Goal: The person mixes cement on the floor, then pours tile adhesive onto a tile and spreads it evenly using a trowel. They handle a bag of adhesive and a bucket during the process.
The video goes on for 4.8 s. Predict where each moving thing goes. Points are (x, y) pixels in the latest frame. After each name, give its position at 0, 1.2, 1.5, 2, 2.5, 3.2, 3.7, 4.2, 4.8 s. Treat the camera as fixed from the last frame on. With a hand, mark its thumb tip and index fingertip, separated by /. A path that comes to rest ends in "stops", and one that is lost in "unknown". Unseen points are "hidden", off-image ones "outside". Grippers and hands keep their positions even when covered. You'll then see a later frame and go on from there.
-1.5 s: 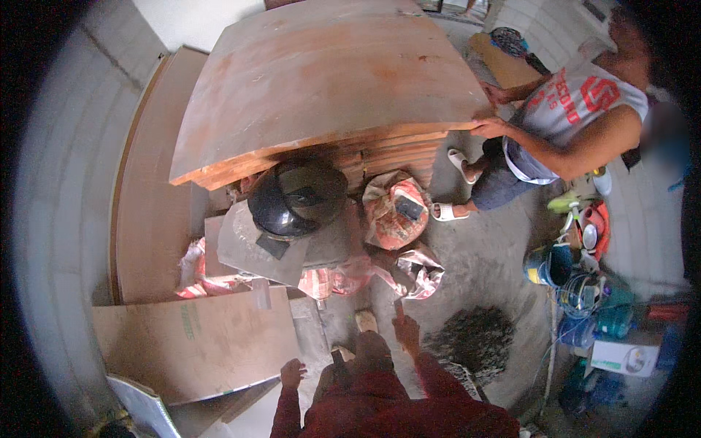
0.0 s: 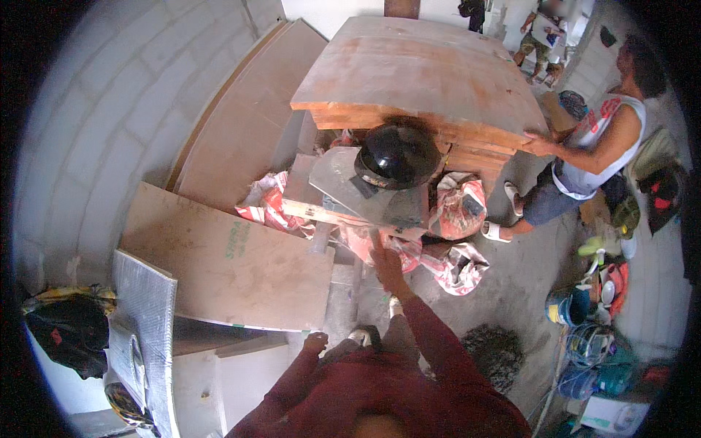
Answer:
orange-handled trowel: (376, 239) outside outside outside (457, 418) outside (470, 436) (488, 405) (507, 395)
left hand: (327, 335)/(326, 336) (375, 407)/(377, 401) (394, 425)/(398, 418) (396, 434)/(407, 421) outside/(415, 435) outside outside/(422, 436) outside outside
right hand: (374, 255)/(376, 240) outside outside outside (450, 416)/(450, 415) outside (458, 435)/(463, 434) (477, 407)/(481, 405) (494, 402)/(501, 399)

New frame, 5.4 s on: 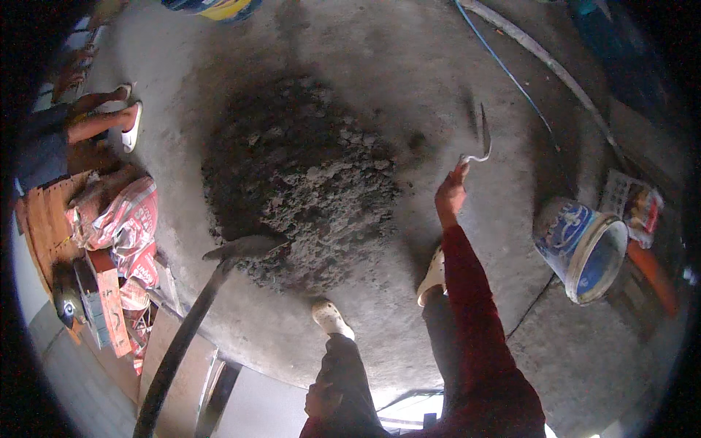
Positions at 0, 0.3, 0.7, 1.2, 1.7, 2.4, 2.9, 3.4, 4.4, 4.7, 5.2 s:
orange-handled trowel: (482, 149) (385, 163) (436, 185) (558, 275) (450, 382) (221, 395) (185, 375) (193, 361) (229, 365) (226, 355) (226, 352)
left hand: (340, 397)/(329, 386) (343, 394)/(331, 385) (357, 392)/(346, 381) (400, 421)/(377, 409) (347, 430)/(347, 421) outside outside outside (249, 416)/(279, 420) (250, 423)/(280, 426) (254, 420)/(281, 421)
right hand: (441, 177)/(456, 164) (371, 197)/(381, 178) (432, 224)/(444, 201) (511, 295)/(527, 265) (461, 361)/(452, 346) (243, 383)/(253, 376) (199, 369)/(203, 358) (209, 357)/(219, 353) (231, 354)/(232, 344) (233, 345)/(229, 336) (246, 350)/(246, 343)

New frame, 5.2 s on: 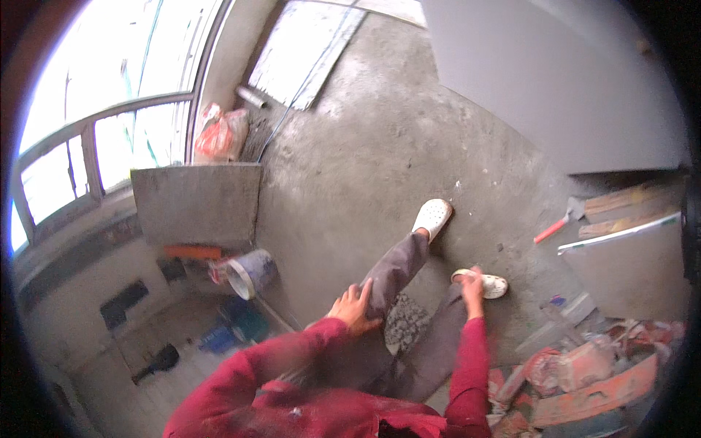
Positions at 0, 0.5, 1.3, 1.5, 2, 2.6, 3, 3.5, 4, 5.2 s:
white plastic bucket with blue label: (251, 273) (251, 273) (251, 273) (251, 273) (251, 273) (254, 275) (272, 269) (324, 231) (438, 206) (465, 213)
left hand: (379, 321)/(369, 279) (381, 336)/(376, 315) (341, 332)/(347, 332) (276, 321)/(279, 318) (307, 351)/(311, 352) (264, 367)/(269, 366) (240, 351)/(246, 351) (233, 305)/(237, 303) (230, 262)/(234, 260) (242, 250)/(248, 247)
right hand: (464, 274)/(472, 269) (430, 330)/(435, 315) (350, 244)/(360, 238) (289, 248)/(298, 241) (259, 232)/(263, 227) (230, 272)/(229, 266) (238, 284)/(241, 282) (259, 267)/(266, 264) (347, 227)/(356, 231) (359, 274)/(358, 277)

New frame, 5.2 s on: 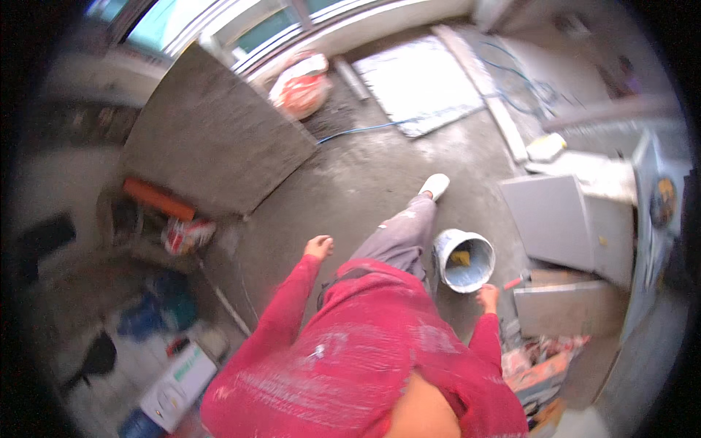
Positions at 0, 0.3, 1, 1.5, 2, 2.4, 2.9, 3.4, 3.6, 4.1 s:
large cement-coated board: (217, 134) (217, 134) (217, 134) (213, 136) (210, 147) (232, 192) (248, 212) (224, 175) (222, 164) (228, 167)
left hand: (330, 239)/(330, 237) (314, 220)/(311, 220) (201, 229)/(204, 230) (126, 177)/(130, 182) (126, 191)/(133, 188) (134, 259)/(143, 255) (151, 289)/(161, 280) (132, 252)/(144, 243) (128, 238)/(138, 230) (131, 245)/(139, 241)
right hand: (482, 286)/(480, 287) (472, 235)/(474, 228) (302, 107)/(306, 104) (218, 61)/(239, 50) (215, 39)/(229, 38) (253, 89)/(253, 93) (289, 118)/(282, 128) (250, 85)/(252, 84) (229, 71)/(239, 76) (242, 85)/(241, 82)

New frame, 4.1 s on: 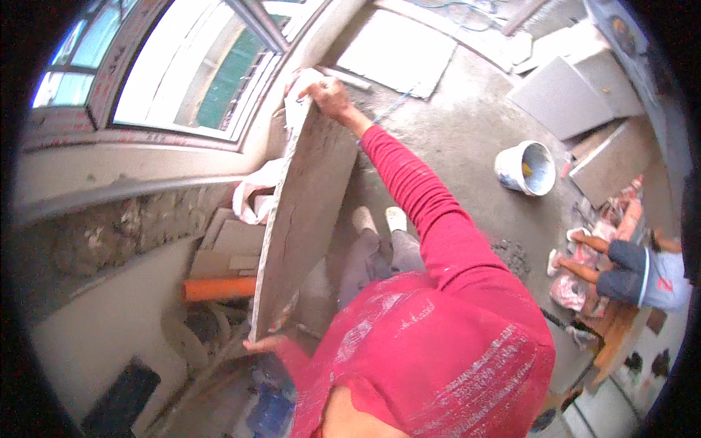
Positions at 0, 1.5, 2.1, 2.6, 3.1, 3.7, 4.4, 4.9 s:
large cement-coated board: (301, 203) (445, 171) (436, 203) (444, 203) (432, 206) (440, 203) (452, 205) (460, 206)
blue cable: (392, 107) (392, 107) (392, 107) (392, 107) (321, 227) (299, 215) (326, 193) (326, 193)
left hand: (243, 342)/(246, 333) (402, 300)/(405, 289) (423, 314)/(422, 291) (324, 252)/(321, 254) (307, 258)/(306, 261) (270, 246)/(262, 248) (306, 253)/(299, 246) (316, 258)/(308, 254)
right hand: (304, 94)/(300, 94) (488, 34)/(480, 43) (454, 230)/(455, 218) (493, 244)/(509, 230) (475, 242)/(492, 229) (486, 250)/(506, 238) unknown

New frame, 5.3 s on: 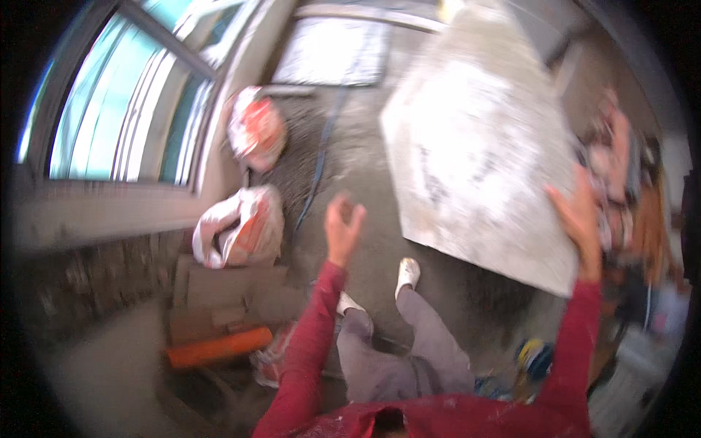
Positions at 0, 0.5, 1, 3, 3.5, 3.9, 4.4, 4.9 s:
large cement-coated board: (482, 159) (486, 121) (410, 129) (390, 218) (392, 222) (386, 205) (385, 206) (386, 200)
blue cable: (318, 175) (318, 175) (318, 175) (318, 175) (300, 238) (314, 207) stops
left hand: (360, 210)/(346, 197) outside (271, 18)/(284, 35) (315, 277)/(320, 272) (308, 290)/(301, 282) (310, 297)/(303, 289) (320, 254)/(306, 253) (325, 260)/(309, 258)
right hand: (551, 187)/(570, 163) (502, 277)/(513, 263) (479, 264)/(487, 239) (417, 286)/(407, 280) (417, 282)/(408, 275) (404, 285)/(394, 277) (429, 272)/(442, 268) (428, 271)/(440, 266)

